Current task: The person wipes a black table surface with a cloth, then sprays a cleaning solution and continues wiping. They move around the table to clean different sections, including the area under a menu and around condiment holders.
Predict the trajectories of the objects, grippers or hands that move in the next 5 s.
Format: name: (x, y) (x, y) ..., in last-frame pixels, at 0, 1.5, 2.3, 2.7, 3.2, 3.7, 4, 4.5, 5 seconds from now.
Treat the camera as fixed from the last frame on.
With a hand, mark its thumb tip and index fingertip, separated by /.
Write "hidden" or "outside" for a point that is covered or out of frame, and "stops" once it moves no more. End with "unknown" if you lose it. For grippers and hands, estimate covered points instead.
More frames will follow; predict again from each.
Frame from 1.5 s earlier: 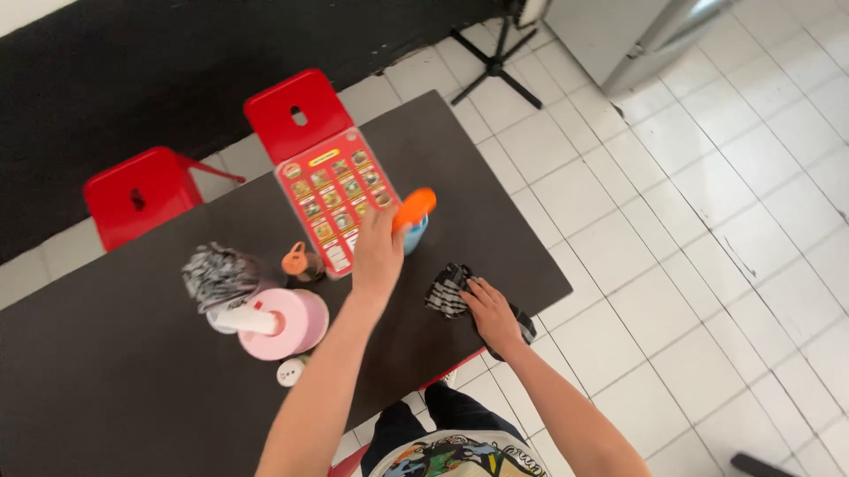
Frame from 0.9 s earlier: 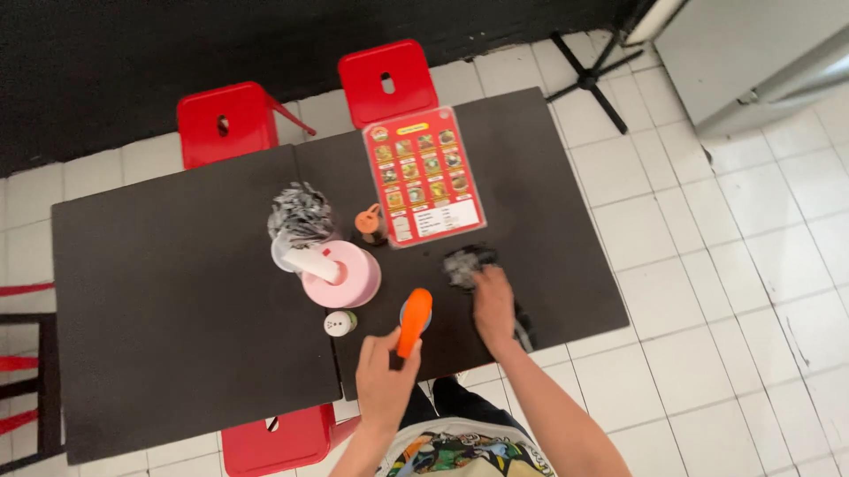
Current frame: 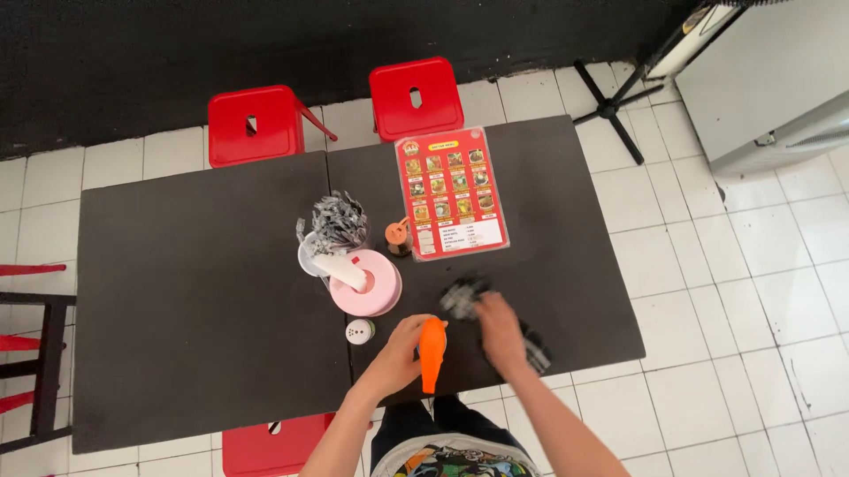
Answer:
blue spray bottle with orange trigger head: (431, 348) (397, 380) (382, 371) (365, 379) (342, 393) (311, 405) (278, 403) (182, 403) (179, 405)
black and grey checkered cloth: (483, 314) (434, 341) (436, 356) (506, 339) (402, 367) (473, 336) (392, 365) (491, 336) (401, 374)
left hand: (436, 356)/(447, 328) (421, 394)/(404, 349) (399, 390)/(394, 363) (381, 396)/(376, 373) (357, 406)/(352, 397) (319, 417)/(315, 389) (282, 412)/(276, 387) (180, 403)/(169, 409) (190, 404)/(151, 400)
right hand: (487, 319)/(475, 306) (440, 349)/(426, 335) (438, 373)/(428, 353) (506, 354)/(508, 335) (405, 388)/(395, 366) (471, 354)/(474, 334) (400, 384)/(392, 361) (494, 353)/(499, 335) (412, 376)/(411, 364)

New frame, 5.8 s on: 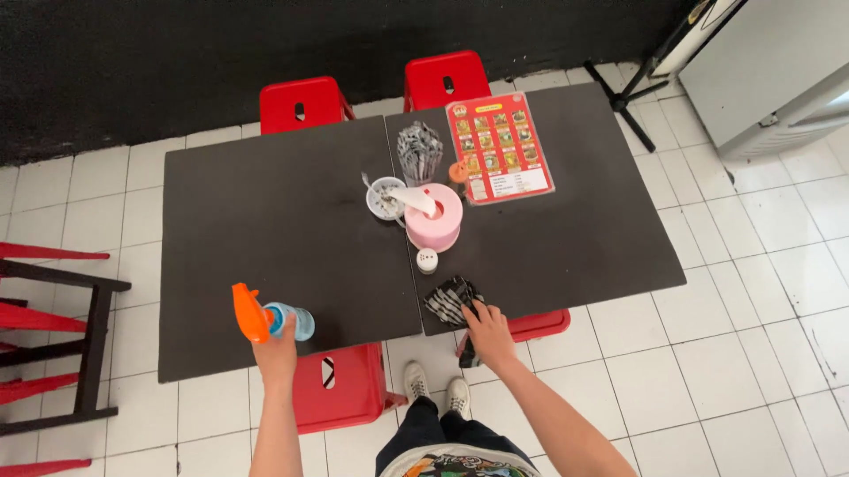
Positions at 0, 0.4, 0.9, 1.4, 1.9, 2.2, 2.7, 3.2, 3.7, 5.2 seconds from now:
blue spray bottle with orange trigger head: (275, 318) (270, 314) (264, 307) stops
black and grey checkered cloth: (458, 311) (506, 287) (453, 297) (495, 283) (418, 309) (456, 299) (409, 313) (423, 311) (371, 305) (362, 321)
left hand: (294, 314)/(261, 310) (285, 313)/(265, 306) (281, 307)/(263, 303) (280, 302)/(260, 298) (298, 317)/(257, 310) (336, 356)/(345, 359) (354, 352)/(359, 355) (350, 366)/(354, 366) stops
right hand: (470, 328)/(464, 307) (515, 300)/(514, 280) (461, 314)/(458, 294) (503, 293)/(505, 274) (432, 327)/(425, 308) (469, 311)/(465, 295) (422, 328)/(414, 310) (440, 326)/(431, 308) (382, 319)/(369, 304) (380, 331)/(357, 318)

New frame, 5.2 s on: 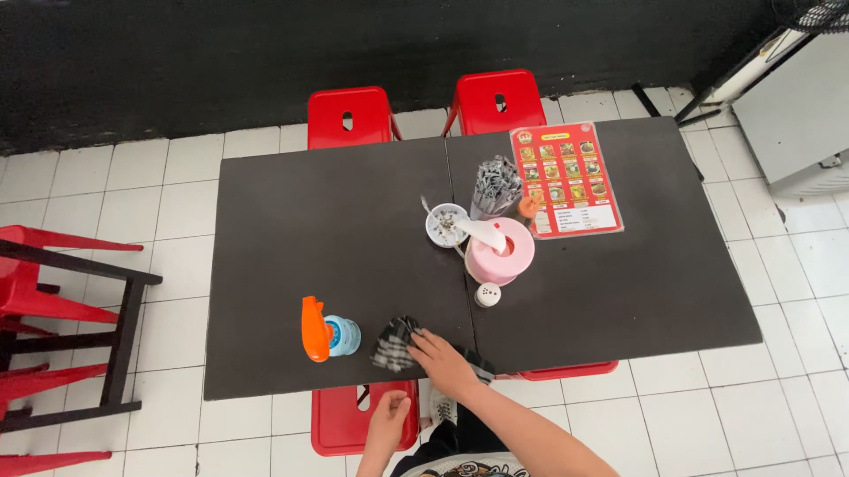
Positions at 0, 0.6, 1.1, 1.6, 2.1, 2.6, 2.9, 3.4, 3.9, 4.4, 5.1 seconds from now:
blue spray bottle with orange trigger head: (330, 333) (330, 333) (330, 333) (330, 333) (330, 333) (330, 333) (330, 333) (331, 329) (303, 369) (341, 361) (408, 342)
black and grey checkered cloth: (414, 350) (411, 305) (413, 330) (404, 254) (406, 274) (411, 290) (404, 331) (398, 318) (370, 330) (442, 356) (541, 350)
left hand: (406, 397)/(407, 396) (381, 403)/(386, 403) (373, 406)/(378, 405) (368, 428)/(373, 427) (363, 420)/(367, 418) (364, 432)/(368, 430) (352, 402)/(341, 395) (359, 333)/(315, 317) (325, 364)/(292, 365) (360, 364)/(332, 351) (426, 350)/(400, 328)
right hand: (432, 362)/(409, 347) (426, 312)/(414, 295) (424, 335)/(406, 321) (408, 259)/(404, 240) (415, 278)/(405, 263) (416, 299)/(408, 282) (416, 337)/(401, 324) (404, 332)/(390, 317) (373, 339)/(361, 328) (464, 369)/(436, 356) (574, 366)/(549, 342)

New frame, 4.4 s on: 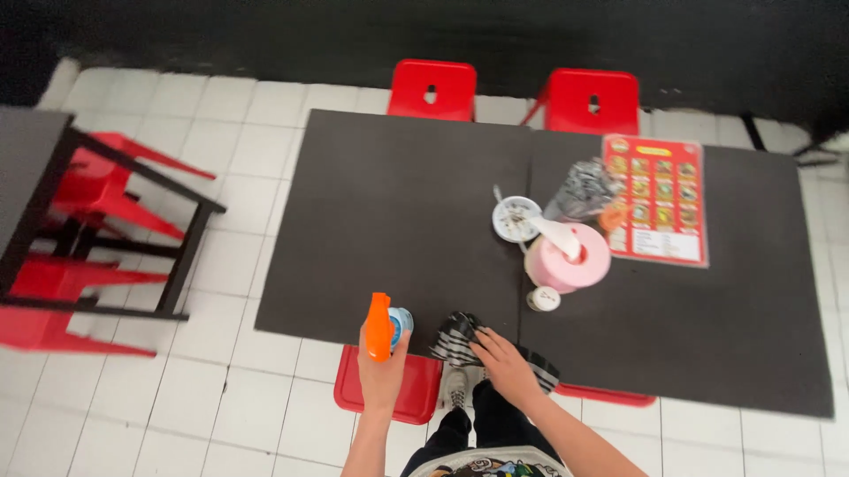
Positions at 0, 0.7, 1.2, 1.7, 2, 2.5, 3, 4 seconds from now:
blue spray bottle with orange trigger head: (387, 326) (452, 323) (439, 320) (448, 345) (465, 361) (490, 373) (502, 386) (450, 379)
black and grey checkered cloth: (478, 346) (579, 366) (551, 353) (705, 373) (572, 344) (706, 473) (710, 412) (672, 341)
left hand: (406, 333)/(381, 314) (472, 337)/(449, 308) (465, 322)/(447, 296) (473, 348)/(466, 325) (492, 367)/(485, 342) (520, 386)/(514, 360) (533, 402)/(530, 376) (477, 389)/(471, 364)
right hand: (496, 364)/(472, 344) (612, 392)/(591, 361) (554, 376)/(560, 354) (691, 392)/(703, 372) (578, 367)/(576, 341) outside/(717, 471) (727, 422)/(716, 400) (647, 330)/(666, 309)

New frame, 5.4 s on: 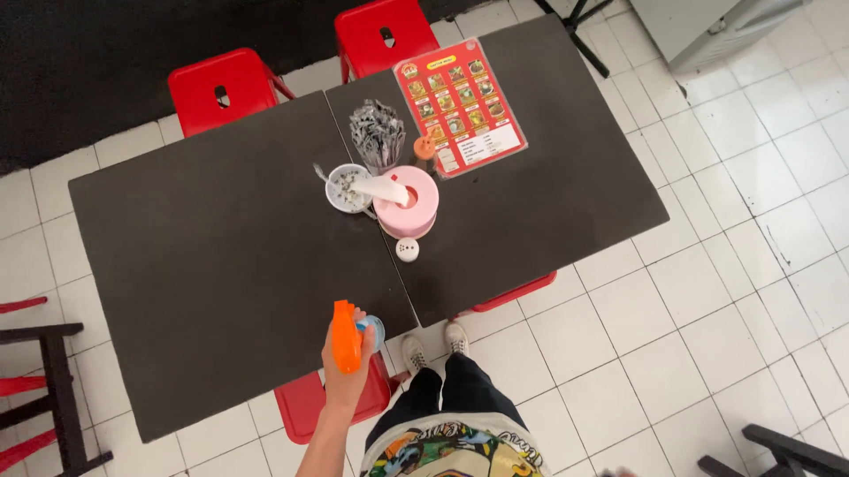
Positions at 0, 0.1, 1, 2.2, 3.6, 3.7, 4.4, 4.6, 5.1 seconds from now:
blue spray bottle with orange trigger head: (356, 334) (354, 339) (353, 325) (354, 329) (255, 367) (255, 367) (257, 366) (259, 367) (250, 393)
black and grey checkered cloth: (592, 435) (596, 450) (506, 244) (527, 210) (362, 296) (347, 299) (349, 283) (341, 246) (338, 263)
left hand: (369, 329)/(362, 313) (367, 333)/(359, 317) (367, 319)/(355, 304) (374, 325)/(355, 311) (271, 354)/(239, 349) (271, 354)/(239, 349) (275, 353)/(242, 350) (277, 353)/(246, 352) (269, 379)/(237, 380)

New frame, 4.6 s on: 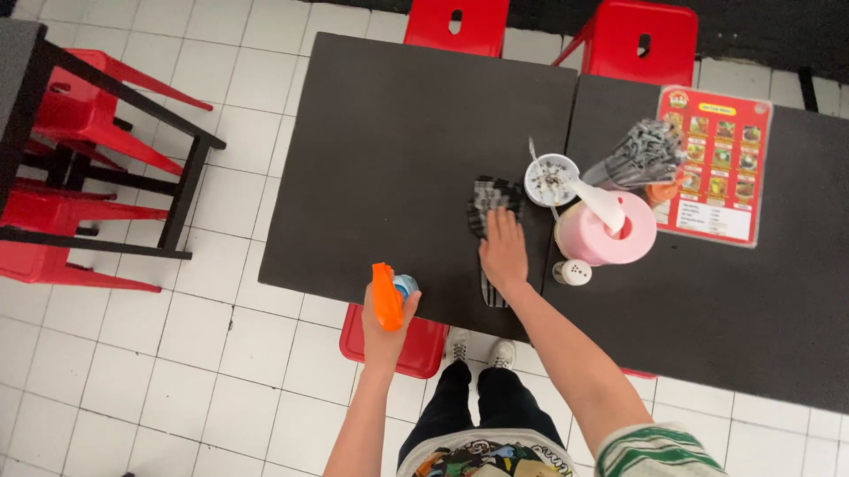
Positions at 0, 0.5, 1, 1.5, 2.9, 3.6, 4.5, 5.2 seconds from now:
blue spray bottle with orange trigger head: (394, 293) (374, 309) (340, 317) (339, 310) (357, 301) (312, 363) (336, 370) (283, 376)
black and grey checkered cloth: (496, 225) (485, 238) (393, 269) (454, 219) (465, 131) (413, 307) (399, 277) (371, 294)
left hand: (416, 292)/(388, 272) (396, 309)/(367, 290) (361, 315)/(330, 296) (362, 310)/(333, 291) (379, 300)/(356, 286) (332, 350)/(299, 343) (355, 360)/(337, 356) (306, 376)/(279, 357)
right hand: (485, 239)/(491, 211) (483, 255)/(484, 225) (408, 291)/(387, 270) (451, 234)/(447, 207) (462, 143)/(461, 119) (391, 310)/(385, 316) (414, 287)/(390, 282) (384, 303)/(360, 295)

